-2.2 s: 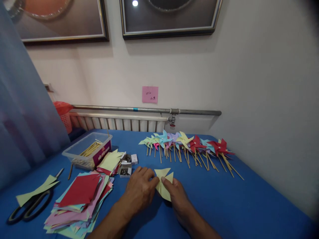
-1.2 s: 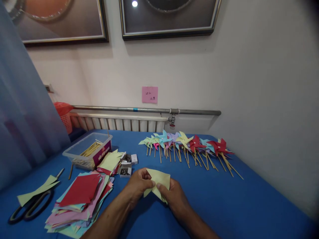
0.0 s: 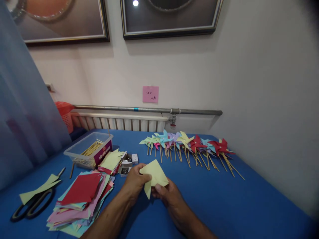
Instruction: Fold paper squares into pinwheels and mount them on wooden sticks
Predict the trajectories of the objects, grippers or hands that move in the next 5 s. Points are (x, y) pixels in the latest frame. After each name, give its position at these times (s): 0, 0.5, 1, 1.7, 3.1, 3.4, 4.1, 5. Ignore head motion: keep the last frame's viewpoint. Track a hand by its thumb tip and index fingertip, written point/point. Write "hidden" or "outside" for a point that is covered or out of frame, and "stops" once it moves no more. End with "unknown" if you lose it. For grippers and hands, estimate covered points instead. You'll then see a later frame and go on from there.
pale yellow paper pinwheel: (154, 177) (157, 176) (160, 178) (164, 181) (163, 181) (164, 181) (160, 181) (156, 185)
left hand: (152, 176)/(150, 170) (158, 175)/(153, 170) (159, 173)/(154, 172) (154, 175)/(159, 178) (155, 177)/(158, 181) (156, 179)/(159, 181) (160, 182)/(156, 176) (154, 189)/(157, 182)
right hand: (157, 182)/(151, 177) (156, 177)/(154, 172) (158, 176)/(155, 173) (158, 179)/(155, 177) (159, 175)/(158, 179) (159, 177)/(157, 179) (156, 180)/(154, 176) (154, 186)/(152, 182)

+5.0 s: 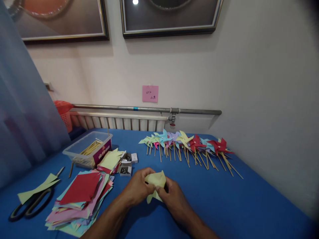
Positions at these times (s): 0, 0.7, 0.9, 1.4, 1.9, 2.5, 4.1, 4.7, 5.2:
pale yellow paper pinwheel: (156, 184) (157, 177) (158, 177) (160, 178) (162, 179) (164, 181) (164, 181) (160, 179) (160, 181)
left hand: (154, 188)/(156, 181) (156, 177)/(154, 170) (158, 178)/(156, 171) (159, 176)/(155, 173) (154, 174)/(156, 179) (155, 176)/(157, 181) (158, 178)/(159, 180) (153, 171)/(153, 170) (158, 182)/(157, 174)
right hand: (154, 185)/(151, 182) (156, 178)/(156, 175) (158, 177)/(159, 179) stops

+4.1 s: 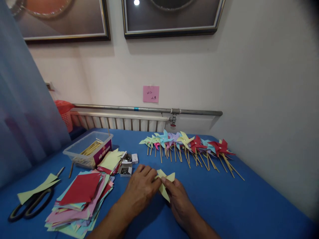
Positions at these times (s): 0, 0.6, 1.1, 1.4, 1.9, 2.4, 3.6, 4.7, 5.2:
left hand: (159, 179)/(159, 181) (154, 172)/(154, 171) (159, 183)/(158, 174) (158, 183)/(158, 174) (161, 183)/(158, 175) (154, 176)/(152, 172) (143, 177)/(144, 182) (143, 181)/(144, 187) (140, 182)/(143, 185)

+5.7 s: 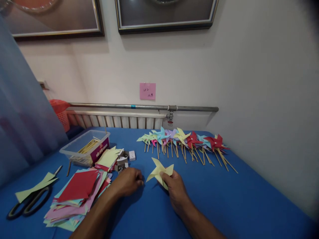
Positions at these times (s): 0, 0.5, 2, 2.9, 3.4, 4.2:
left hand: (140, 183)/(141, 185) (139, 182)/(141, 187) (136, 179)/(139, 182) (136, 175)/(139, 178) (137, 160)/(134, 163) (155, 175)/(153, 178)

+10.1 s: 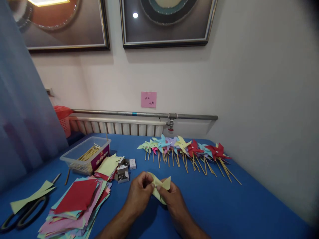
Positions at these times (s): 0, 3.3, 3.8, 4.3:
wooden stick: hidden (89, 140) (138, 166) (144, 177)
left hand: (154, 184)/(151, 184) (90, 144)/(89, 147) (139, 167)/(139, 170) (145, 180)/(147, 182)

